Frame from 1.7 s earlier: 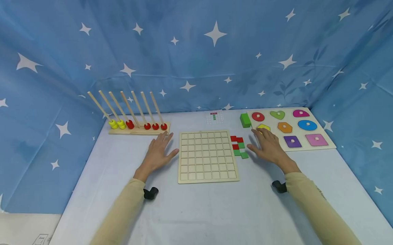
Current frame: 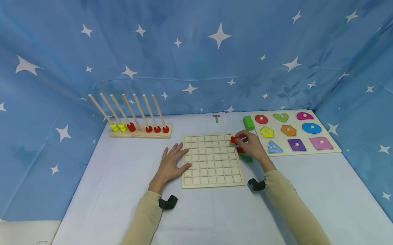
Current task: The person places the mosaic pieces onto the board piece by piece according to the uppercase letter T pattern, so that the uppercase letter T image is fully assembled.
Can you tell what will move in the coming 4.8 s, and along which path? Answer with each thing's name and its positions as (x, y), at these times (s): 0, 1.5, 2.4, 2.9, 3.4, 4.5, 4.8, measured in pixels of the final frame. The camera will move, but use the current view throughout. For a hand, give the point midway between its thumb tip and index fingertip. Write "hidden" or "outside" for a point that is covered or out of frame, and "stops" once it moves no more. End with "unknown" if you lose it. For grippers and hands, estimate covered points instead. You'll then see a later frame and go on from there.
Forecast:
red square tile: (233, 140) (203, 142) stops
red square tile: (237, 141) (237, 141) (237, 141) (237, 141) (238, 141) (234, 137) (229, 138)
right hand: (239, 139) (208, 140) (206, 142) (230, 139) (242, 139) (240, 135) (234, 136)

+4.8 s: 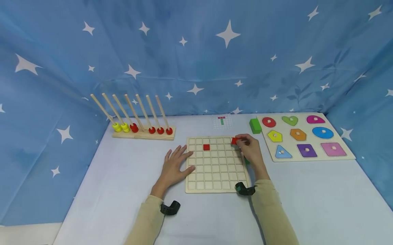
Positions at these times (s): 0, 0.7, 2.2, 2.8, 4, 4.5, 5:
red square tile: (235, 141) (223, 144) (213, 146) (216, 145) stops
red square tile: (246, 154) (246, 154) (246, 154) hidden (250, 155) (249, 152) (238, 148)
left hand: (196, 160) (196, 161) (196, 160) (198, 160) (197, 147) stops
right hand: (240, 139) (229, 142) (218, 145) (234, 146) (254, 154) (254, 150) (242, 146)

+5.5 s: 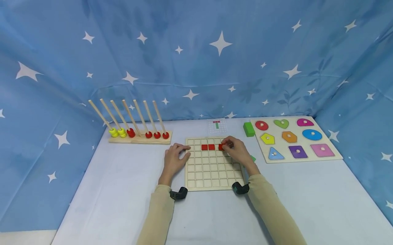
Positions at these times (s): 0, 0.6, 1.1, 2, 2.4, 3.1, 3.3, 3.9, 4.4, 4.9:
right hand: (226, 145) (222, 144) (223, 144) (237, 151) (244, 157) (255, 168) (258, 169) (258, 172) (260, 173) (253, 166)

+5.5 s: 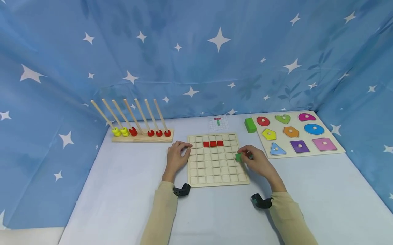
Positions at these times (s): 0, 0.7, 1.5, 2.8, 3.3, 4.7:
green square tile: (238, 157) (226, 154) (218, 151) (214, 150) stops
right hand: (243, 155) (231, 152) (223, 149) (219, 148) (224, 148) (250, 161)

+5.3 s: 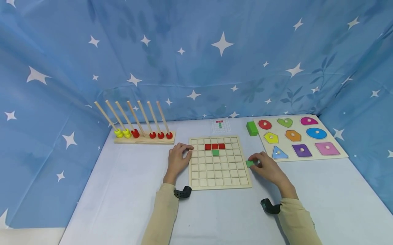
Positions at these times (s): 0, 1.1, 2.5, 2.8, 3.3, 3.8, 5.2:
green square tile: (249, 163) (249, 163) (231, 159) (227, 159) (220, 159) (218, 159) (217, 159)
right hand: (253, 165) (254, 163) (236, 157) (231, 158) (225, 157) (222, 157) (228, 157)

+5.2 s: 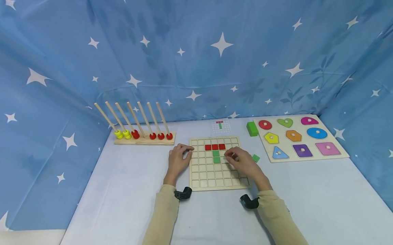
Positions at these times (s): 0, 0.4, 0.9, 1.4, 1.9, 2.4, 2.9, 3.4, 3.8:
green square tile: (256, 158) (256, 158) (256, 158) (257, 158) (256, 158) (252, 157) (245, 159) (238, 160) (229, 163)
right hand: (229, 157) (239, 157) (251, 157) (255, 158) (257, 159) (253, 157) (247, 158) (242, 158) (235, 161)

